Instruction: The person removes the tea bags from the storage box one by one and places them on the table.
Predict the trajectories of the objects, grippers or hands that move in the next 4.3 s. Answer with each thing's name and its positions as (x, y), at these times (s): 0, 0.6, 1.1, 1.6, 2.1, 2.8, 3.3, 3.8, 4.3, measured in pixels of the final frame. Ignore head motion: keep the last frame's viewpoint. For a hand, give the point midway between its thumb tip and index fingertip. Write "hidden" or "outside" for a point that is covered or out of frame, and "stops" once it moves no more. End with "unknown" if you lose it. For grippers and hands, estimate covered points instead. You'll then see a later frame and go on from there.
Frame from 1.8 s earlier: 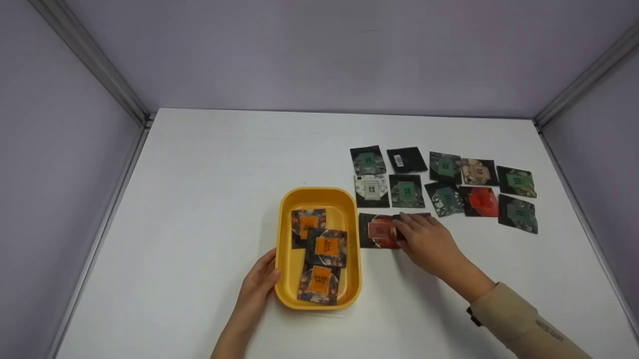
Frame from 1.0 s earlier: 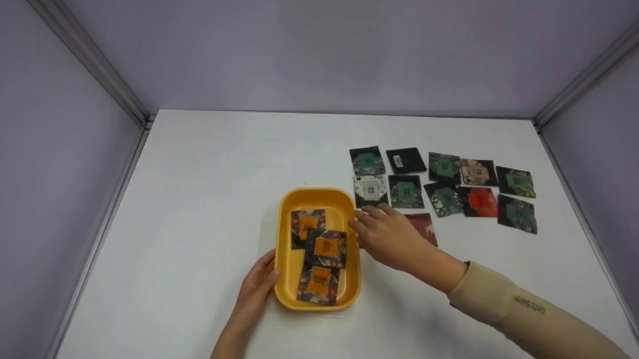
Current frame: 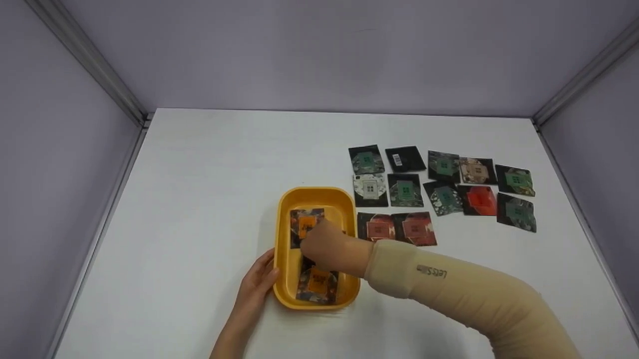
black and orange tea bag: (327, 247) (327, 247) (327, 247) (329, 248) hidden hidden (309, 262) (329, 262) (373, 244)

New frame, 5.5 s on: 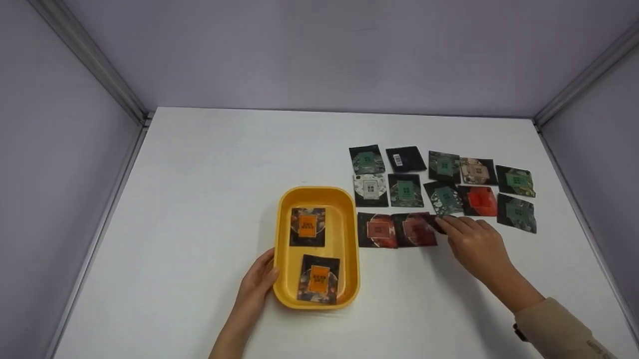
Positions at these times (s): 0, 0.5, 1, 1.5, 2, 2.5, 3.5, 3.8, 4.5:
black and orange tea bag: (441, 223) (448, 225) (448, 231) stops
right hand: (442, 224) (450, 226) (445, 234) (443, 241) (432, 238) (401, 233) (328, 254) (323, 268) (314, 286)

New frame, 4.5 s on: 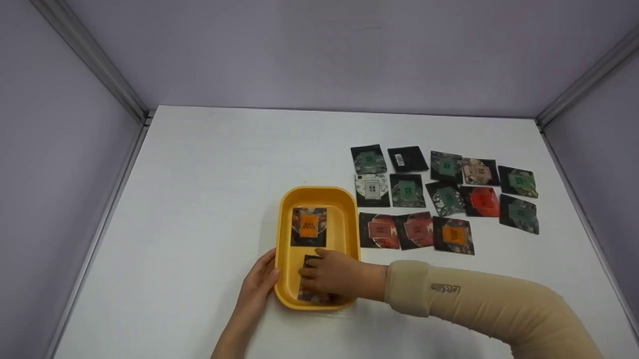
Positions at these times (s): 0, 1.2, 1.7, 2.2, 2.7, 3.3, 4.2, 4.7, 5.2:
black and orange tea bag: (316, 279) (315, 279) (332, 273) (372, 267) (426, 250) (474, 239) (482, 240) stops
right hand: (315, 287) (313, 280) (328, 275) (374, 268) (428, 250) (478, 239) (481, 249) (479, 249) (448, 243)

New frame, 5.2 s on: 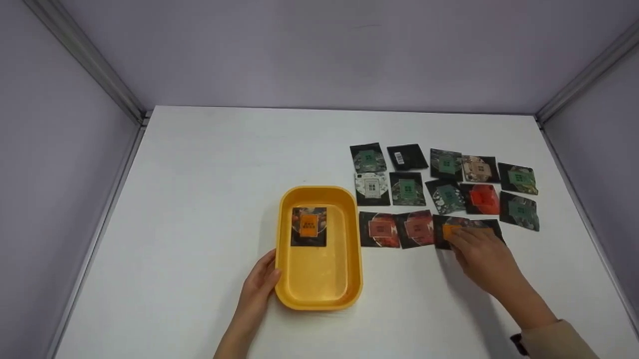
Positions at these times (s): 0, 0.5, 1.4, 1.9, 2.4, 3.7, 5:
black and orange tea bag: (309, 226) (309, 226) (309, 226) (309, 226) (304, 229) (296, 230) (453, 217)
right hand: (449, 241) (397, 239) (322, 220) (309, 221) (307, 226) (300, 232) (445, 215)

